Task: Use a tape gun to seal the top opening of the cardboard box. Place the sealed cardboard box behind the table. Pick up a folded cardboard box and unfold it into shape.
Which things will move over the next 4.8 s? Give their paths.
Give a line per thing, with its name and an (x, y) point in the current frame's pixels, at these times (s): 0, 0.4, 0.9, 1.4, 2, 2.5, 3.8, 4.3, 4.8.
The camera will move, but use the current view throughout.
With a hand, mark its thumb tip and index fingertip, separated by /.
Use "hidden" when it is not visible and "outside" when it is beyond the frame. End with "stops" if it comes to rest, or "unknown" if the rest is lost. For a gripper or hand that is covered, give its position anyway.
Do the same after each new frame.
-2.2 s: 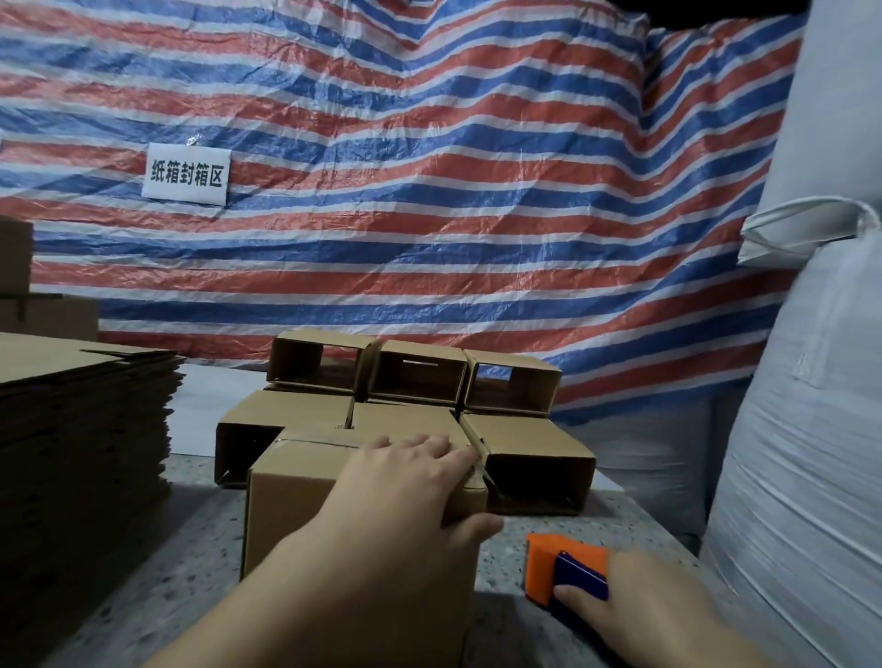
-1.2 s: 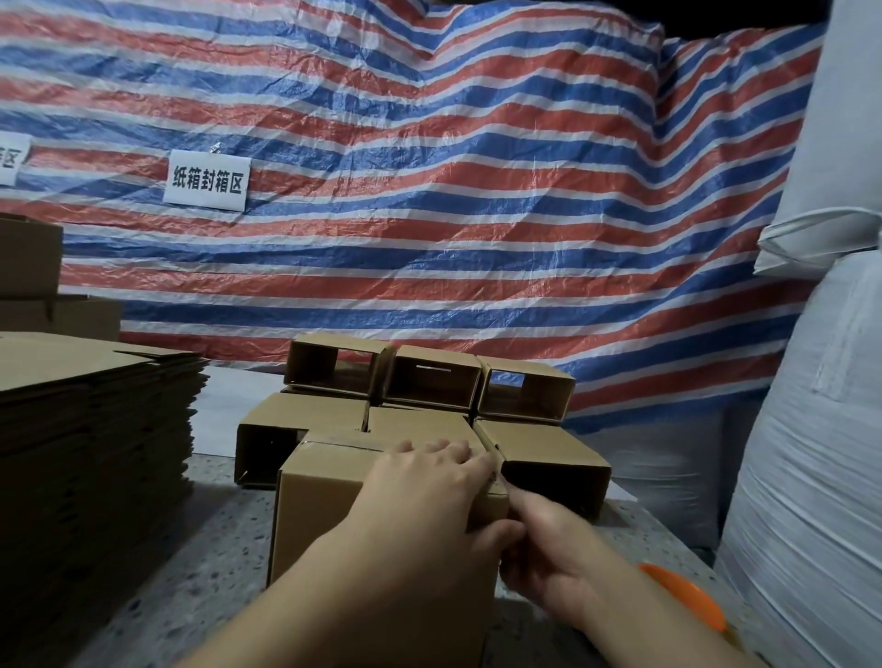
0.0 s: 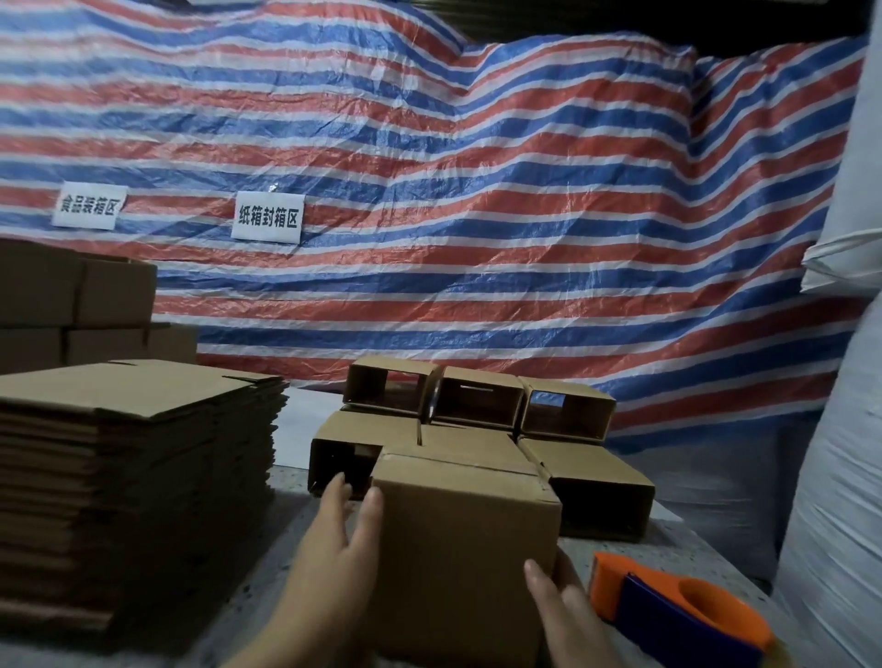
brown cardboard box: (462, 551) (443, 530) (417, 466) (386, 386) (373, 396) (399, 404) stops
brown cardboard box: (138, 384) (138, 384) (138, 384) (138, 384) (138, 384) (116, 382) (379, 295) (472, 397) (466, 494)
left hand: (380, 484)/(355, 466) (366, 472)/(368, 486) (341, 430)/(351, 445) (334, 347)/(335, 362) (328, 355)/(319, 371) (278, 344)/(262, 338) (339, 146)/(354, 155) (423, 259)/(382, 279) (406, 376)/(392, 389)
right hand: (515, 540)/(522, 529) (526, 500)/(524, 531) (494, 449)/(487, 454) (433, 357)/(445, 372) (430, 369)/(436, 394) (428, 325)/(441, 354) (513, 197)/(517, 246) (590, 286)/(574, 316) (561, 395)/(537, 420)

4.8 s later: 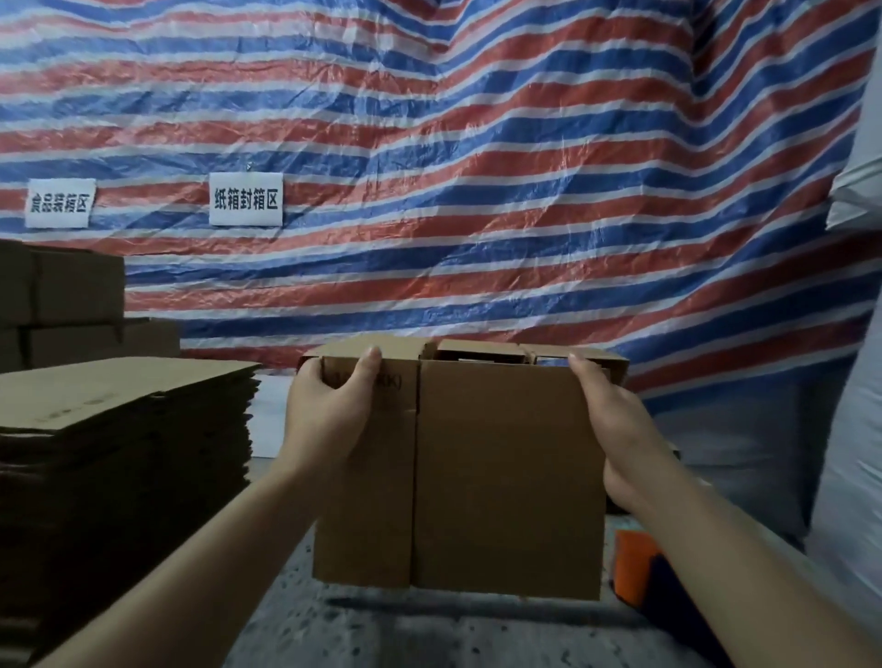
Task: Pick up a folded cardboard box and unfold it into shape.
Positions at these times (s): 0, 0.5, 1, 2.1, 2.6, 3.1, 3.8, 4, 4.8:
brown cardboard box: (462, 475) (451, 494) (455, 498) (460, 516) (469, 516) (477, 516) (471, 518) (468, 518) (471, 533)
left hand: (376, 342)/(364, 361) (362, 360)/(349, 376) (372, 364)/(350, 384) (376, 373)/(414, 413) unknown
right hand: (566, 352)/(538, 384) (550, 372)/(523, 405) (564, 372)/(522, 384) (561, 395)/(510, 428) unknown

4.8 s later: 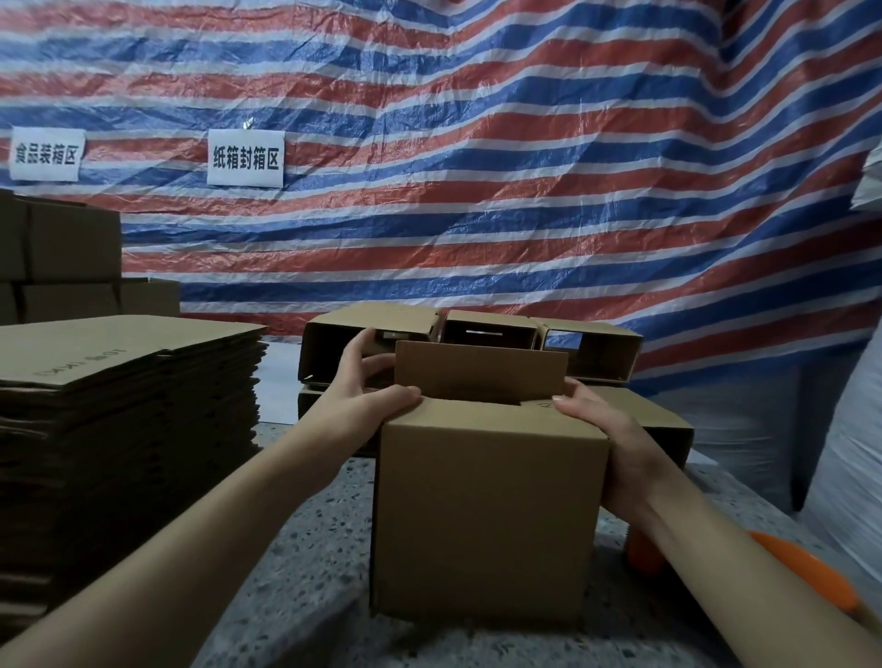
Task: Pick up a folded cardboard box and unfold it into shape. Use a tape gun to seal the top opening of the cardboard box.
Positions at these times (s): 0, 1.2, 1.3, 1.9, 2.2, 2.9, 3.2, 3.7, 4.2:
orange and blue tape gun: (786, 576) (786, 576) (786, 576) (739, 591) (712, 515) (536, 319) (512, 327) (500, 329) (523, 330)
left hand: (419, 385)/(386, 325) (536, 443)/(522, 405) (533, 441)/(521, 407) (535, 442)/(526, 407) (534, 441)/(523, 406) (534, 438)/(519, 400) (408, 329)/(432, 341) (416, 347)/(424, 355) (401, 369)/(399, 343)
right hand: (549, 394)/(532, 378) (552, 394)/(533, 406) (555, 380)/(529, 395) (668, 545)/(749, 585) (674, 483)/(716, 533) (497, 261)/(523, 313) (467, 281)/(501, 317) (463, 288)/(494, 320) (474, 299)/(517, 324)

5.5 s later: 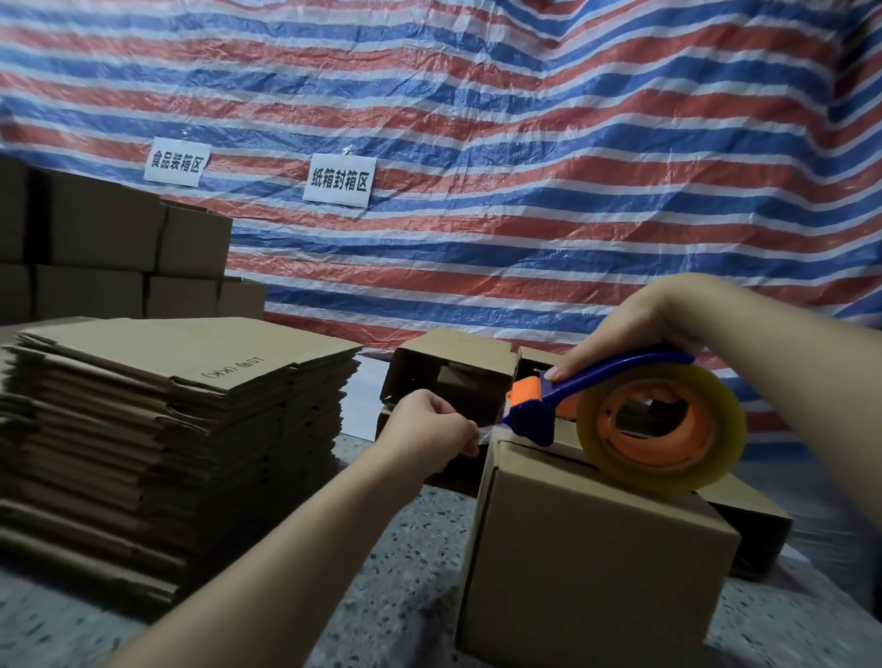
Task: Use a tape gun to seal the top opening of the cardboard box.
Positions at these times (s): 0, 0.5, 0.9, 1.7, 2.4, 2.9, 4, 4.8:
orange and blue tape gun: (637, 413) (630, 418) (627, 419) (634, 417) (635, 419) (655, 414) (861, 473) outside
brown cardboard box: (593, 558) (593, 558) (590, 566) (610, 567) (608, 578) (612, 568) (628, 568) (641, 582)
left hand: (471, 427)/(464, 425) (490, 434)/(469, 452) (494, 440)/(489, 467) (529, 439)/(511, 416) (521, 446)/(508, 414) (527, 448)/(518, 420) (558, 458)/(562, 437) (702, 545)/(615, 485)
right hand: (553, 382)/(589, 393) (548, 390)/(584, 401) (543, 389)/(576, 397) (542, 384)/(573, 386) (538, 387)/(573, 396) (556, 383)/(601, 397) (727, 443)/(768, 456) (814, 467)/(840, 476)

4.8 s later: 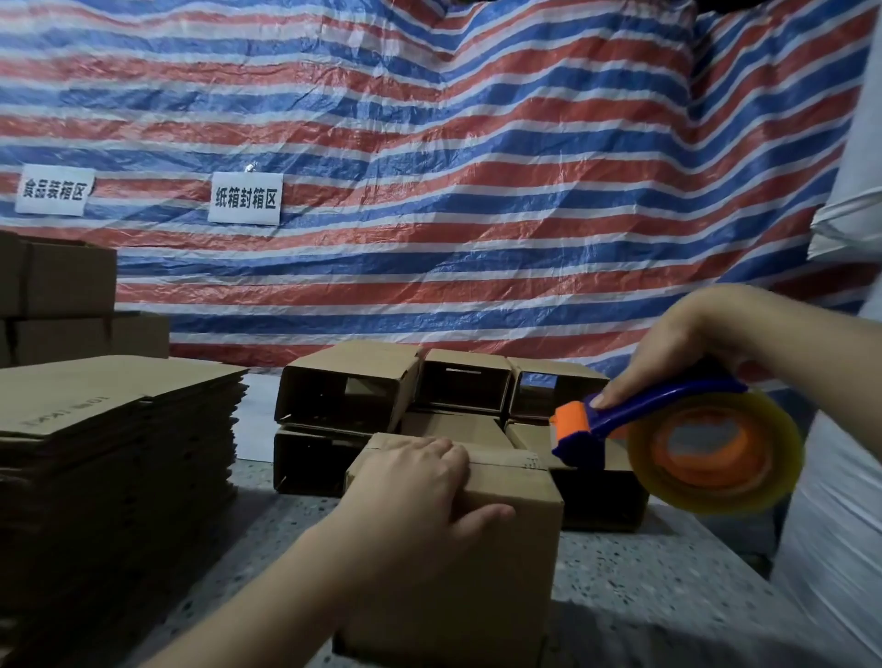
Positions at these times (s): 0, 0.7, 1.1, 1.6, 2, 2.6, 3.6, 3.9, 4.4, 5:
orange and blue tape gun: (686, 438) (688, 459) (690, 555) (672, 628) (622, 594) stops
brown cardboard box: (455, 551) (443, 549) (444, 553) (444, 556) (443, 554) (444, 553) (506, 372) (486, 385) (463, 398) (461, 397)
left hand: (514, 508)/(468, 468) (579, 533)/(542, 467) (584, 530)/(551, 472) (584, 528)/(559, 463) (574, 562)/(558, 458) (593, 563)/(552, 428) (411, 388)/(391, 372) (425, 342)/(423, 356) (419, 366)/(407, 369) (378, 341)/(367, 329)
right hand: (602, 425)/(650, 428) (621, 430)/(661, 440) (619, 550)/(661, 510) (613, 609)/(665, 607) (560, 457)/(526, 529) (543, 515)/(517, 550) (574, 412)/(567, 417) (547, 345)/(542, 382) (514, 375)/(516, 399) (521, 339)/(530, 365)

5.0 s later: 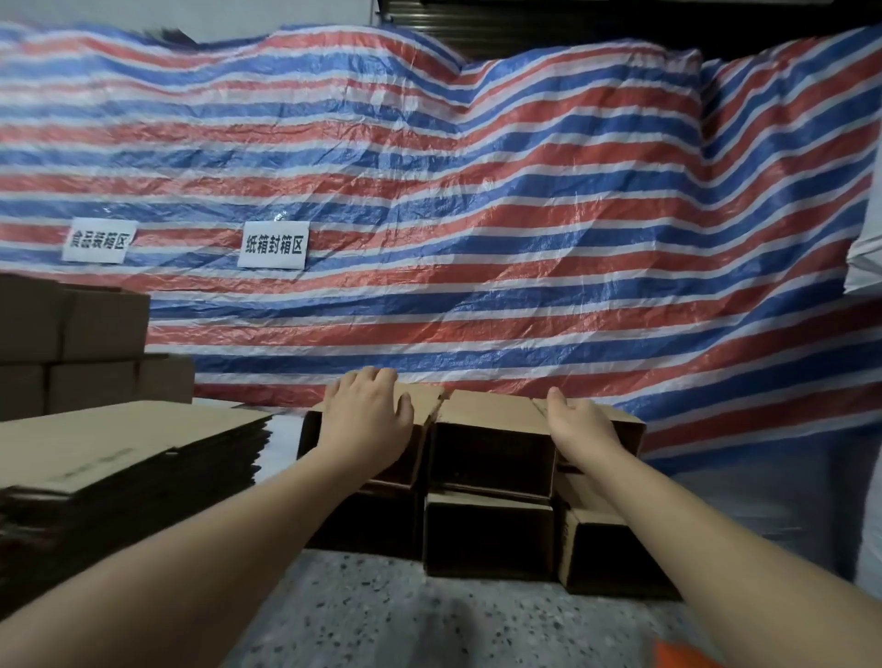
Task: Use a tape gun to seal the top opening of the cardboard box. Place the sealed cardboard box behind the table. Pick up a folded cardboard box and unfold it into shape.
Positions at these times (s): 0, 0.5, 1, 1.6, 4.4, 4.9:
brown cardboard box: (124, 439) (118, 438) (214, 357) (461, 414) (530, 603) hidden
left hand: (409, 388)/(397, 375) (185, 468)/(137, 455) (161, 287)/(153, 303) (398, 273)/(365, 265) (401, 453)/(464, 504) unknown
right hand: (554, 385)/(563, 410) (466, 380)/(481, 401) (439, 346)/(452, 390) (604, 289)/(585, 347) (638, 459)/(571, 495) unknown

